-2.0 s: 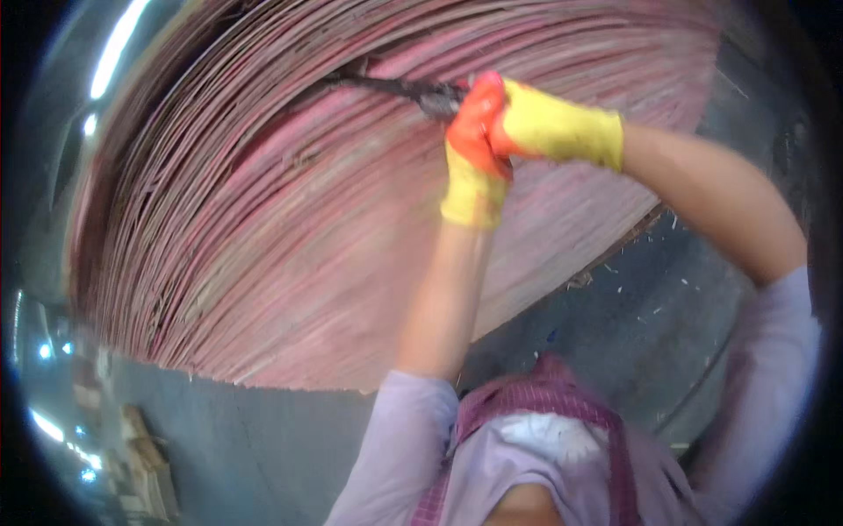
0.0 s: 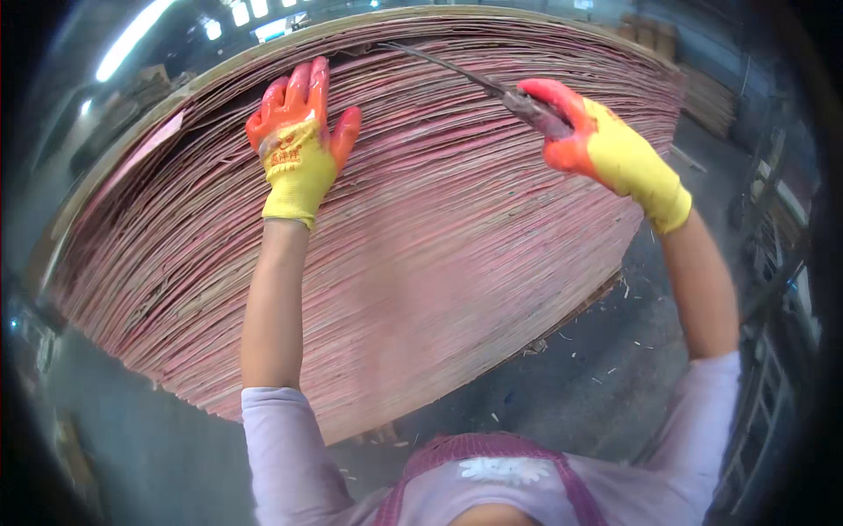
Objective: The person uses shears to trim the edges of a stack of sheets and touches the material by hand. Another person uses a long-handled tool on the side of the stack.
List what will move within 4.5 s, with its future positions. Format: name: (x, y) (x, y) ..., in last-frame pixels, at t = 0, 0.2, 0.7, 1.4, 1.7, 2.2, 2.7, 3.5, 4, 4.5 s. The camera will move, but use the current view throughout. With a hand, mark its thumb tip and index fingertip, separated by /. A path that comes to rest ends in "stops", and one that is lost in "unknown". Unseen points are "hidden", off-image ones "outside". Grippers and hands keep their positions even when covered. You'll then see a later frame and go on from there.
long-bladed metal shears: (514, 100) (480, 69) (470, 96) (433, 62) (422, 75) (452, 59) (451, 63) (483, 69) (508, 83) (494, 78)
left hand: (356, 113)/(327, 63) (353, 104)/(324, 61) (358, 91)/(333, 76) (363, 88)/(341, 69) (364, 86)/(340, 65) (361, 83)/(348, 69) (365, 90)/(349, 71) (365, 81)/(350, 68) stops
right hand: (559, 159)/(532, 102) (530, 111)/(503, 71) (514, 139)/(488, 91) (493, 101)/(489, 80) (494, 126)/(458, 91) (495, 101)/(494, 95) (487, 103)/(508, 102) (530, 102)/(539, 83) (548, 127)/(546, 88) (534, 115)/(531, 76)

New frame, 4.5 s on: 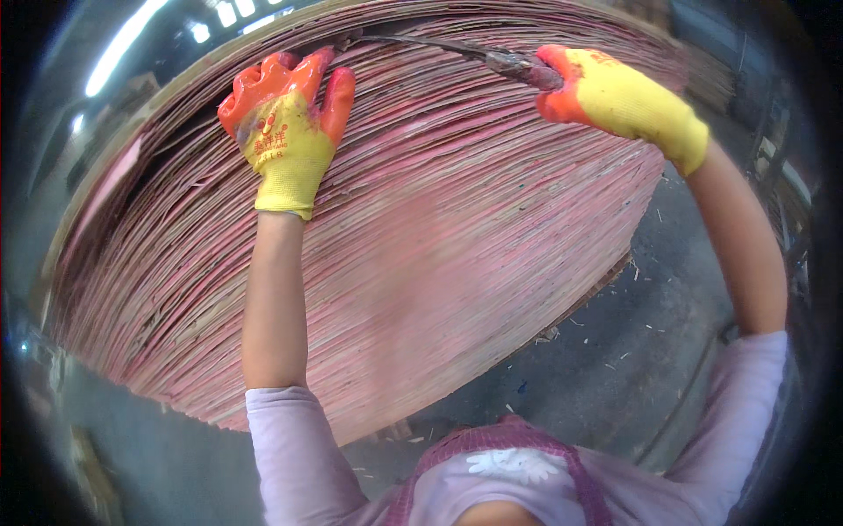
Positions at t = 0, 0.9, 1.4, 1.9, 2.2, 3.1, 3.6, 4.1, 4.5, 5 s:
long-bladed metal shears: (501, 60) (488, 48) (482, 64) (461, 62) (466, 56) (464, 55) (473, 76) (558, 121) (490, 56) (470, 54)
right hand: (550, 103)/(542, 57) (529, 85)/(539, 87) (498, 103)/(527, 96) (490, 100)/(513, 81) (511, 104)/(527, 94) (479, 87)/(506, 75) (486, 115)/(510, 115) (576, 162)/(582, 148) (522, 94)/(535, 77) (499, 74)/(508, 62)

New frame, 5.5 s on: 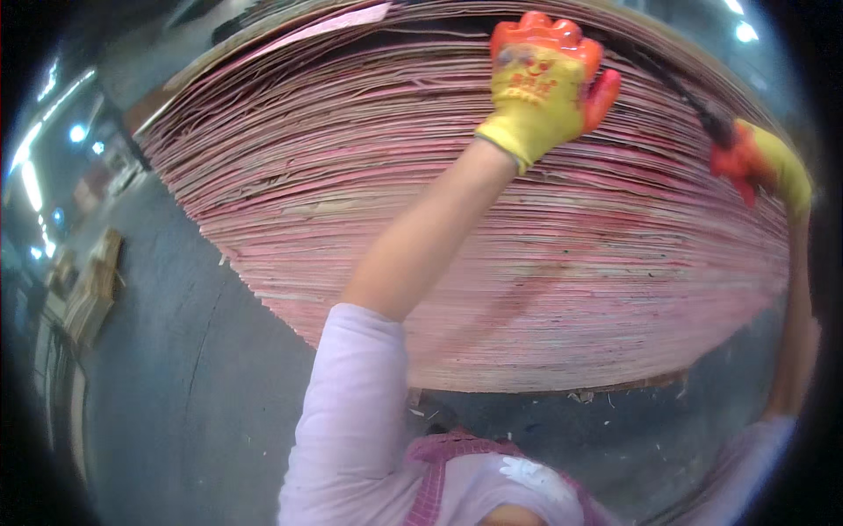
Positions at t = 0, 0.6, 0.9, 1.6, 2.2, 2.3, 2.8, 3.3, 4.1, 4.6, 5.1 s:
long-bladed metal shears: (711, 121) (713, 131) (692, 138) (671, 136) (641, 141) (640, 149) (708, 284) (745, 154) (773, 181) (708, 243) (658, 279)
left hand: (611, 81)/(583, 70) (611, 86)/(581, 71) (599, 72)/(587, 58) (706, 138)/(708, 155) (675, 153)/(670, 175) (675, 156)/(661, 170) (612, 254)/(616, 202) (566, 90)/(563, 42) (566, 81)/(559, 45) (550, 69)/(568, 46) (514, 37)/(529, 20)
right hand: (720, 170)/(718, 171) (717, 161)/(722, 158) (689, 173)/(711, 194) (680, 203)/(690, 221) (652, 216)/(652, 231) (639, 216)/(641, 226) (694, 323)/(695, 316) (762, 200)/(767, 172) (780, 213)/(783, 195) (732, 142)/(732, 136) (647, 310)/(661, 292)

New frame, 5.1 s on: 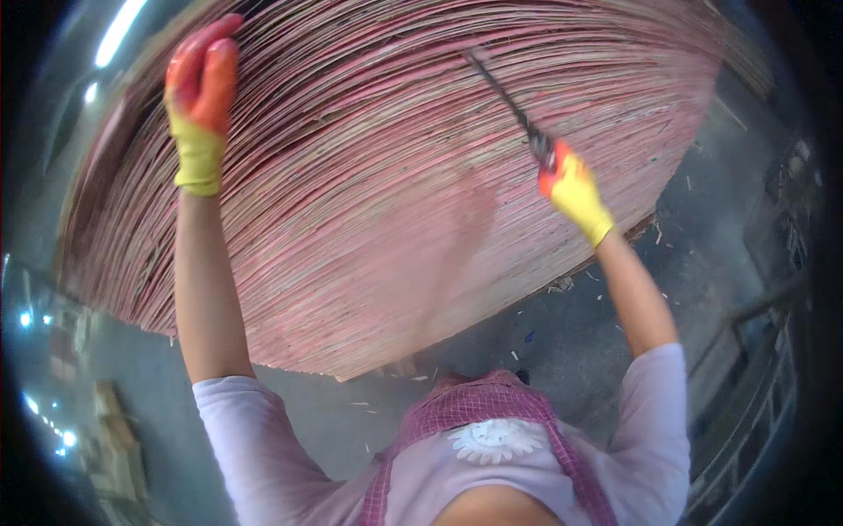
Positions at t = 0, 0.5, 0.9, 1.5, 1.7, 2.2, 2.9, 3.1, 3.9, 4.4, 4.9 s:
long-bladed metal shears: (539, 142) (498, 330) (550, 296) (521, 140) (505, 116) (476, 109) (510, 89) (505, 77) (467, 88) (474, 101) (469, 116)
left hand: (210, 45)/(221, 20) (449, 306)/(465, 278) (343, 80)/(315, 46) (348, 54)/outside (350, 50)/outside (354, 49)/outside (365, 162)/(371, 133) (464, 124)/(471, 122) (480, 77)/(511, 75) (509, 104)/(510, 102) (510, 118)/(507, 110)
right hand: (543, 177)/(551, 152) (510, 345)/(512, 328) (547, 319)/(550, 301) (551, 176)/(558, 145) (543, 157)/(552, 146) (519, 151)/(537, 142) (538, 103)/(545, 109) (535, 107)/(542, 113) (506, 116)/(510, 108) (503, 145)/(496, 142) (489, 156)/(482, 148)

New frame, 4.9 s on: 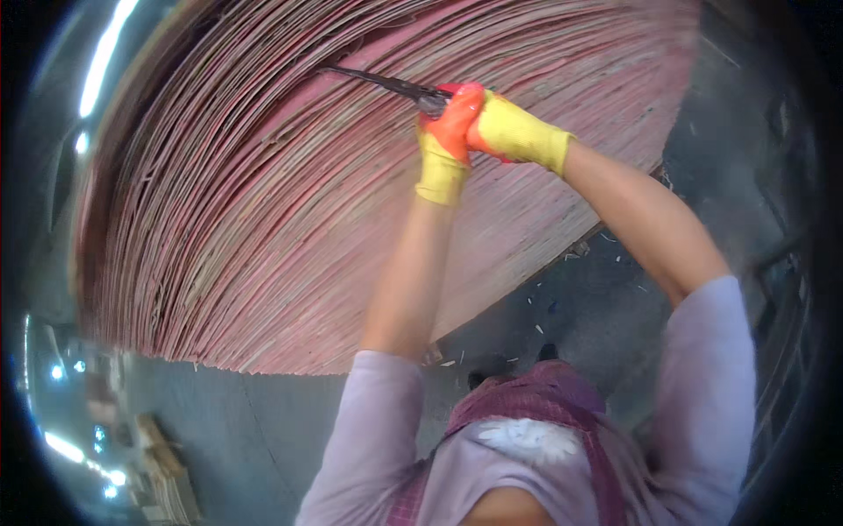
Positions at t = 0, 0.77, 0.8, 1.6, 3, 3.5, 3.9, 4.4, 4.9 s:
long-bladed metal shears: (429, 100) (568, 99) (564, 91) (502, 45) (564, 134) (556, 164) (555, 52) (530, 47) (459, 44)
left hand: (474, 93)/(471, 85) (378, 128)/(360, 84) (370, 120)/(352, 76) (367, 106)/(348, 66) (358, 109)/(347, 72) (340, 104)/(339, 67) (374, 73)/(349, 32) (377, 78)/(350, 32) (376, 78)/(356, 32)
right hand: (459, 138)/(450, 130) (607, 147)/(606, 127) (601, 136)/(602, 116) (559, 85)/(579, 87) (564, 165)/(568, 144) (572, 199)/(582, 185) (590, 87)/(600, 72) (575, 82)/(582, 66) (490, 73)/(498, 63)

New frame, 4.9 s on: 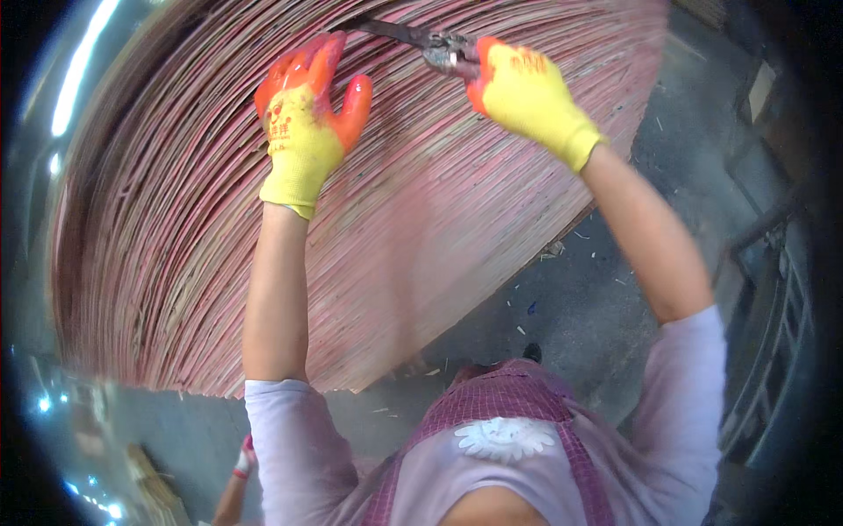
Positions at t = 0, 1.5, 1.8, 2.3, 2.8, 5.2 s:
long-bladed metal shears: (444, 50) (550, 32) (542, 33) (510, 39) (522, 35) hidden
left hand: (363, 84)/(345, 36) (372, 66)/(348, 34) (375, 67)/(349, 35) stops
right hand: (475, 77)/(482, 68) (601, 63)/(595, 41) (592, 62)/(588, 42) (559, 67)/(562, 46) (564, 62)/(554, 44) unknown

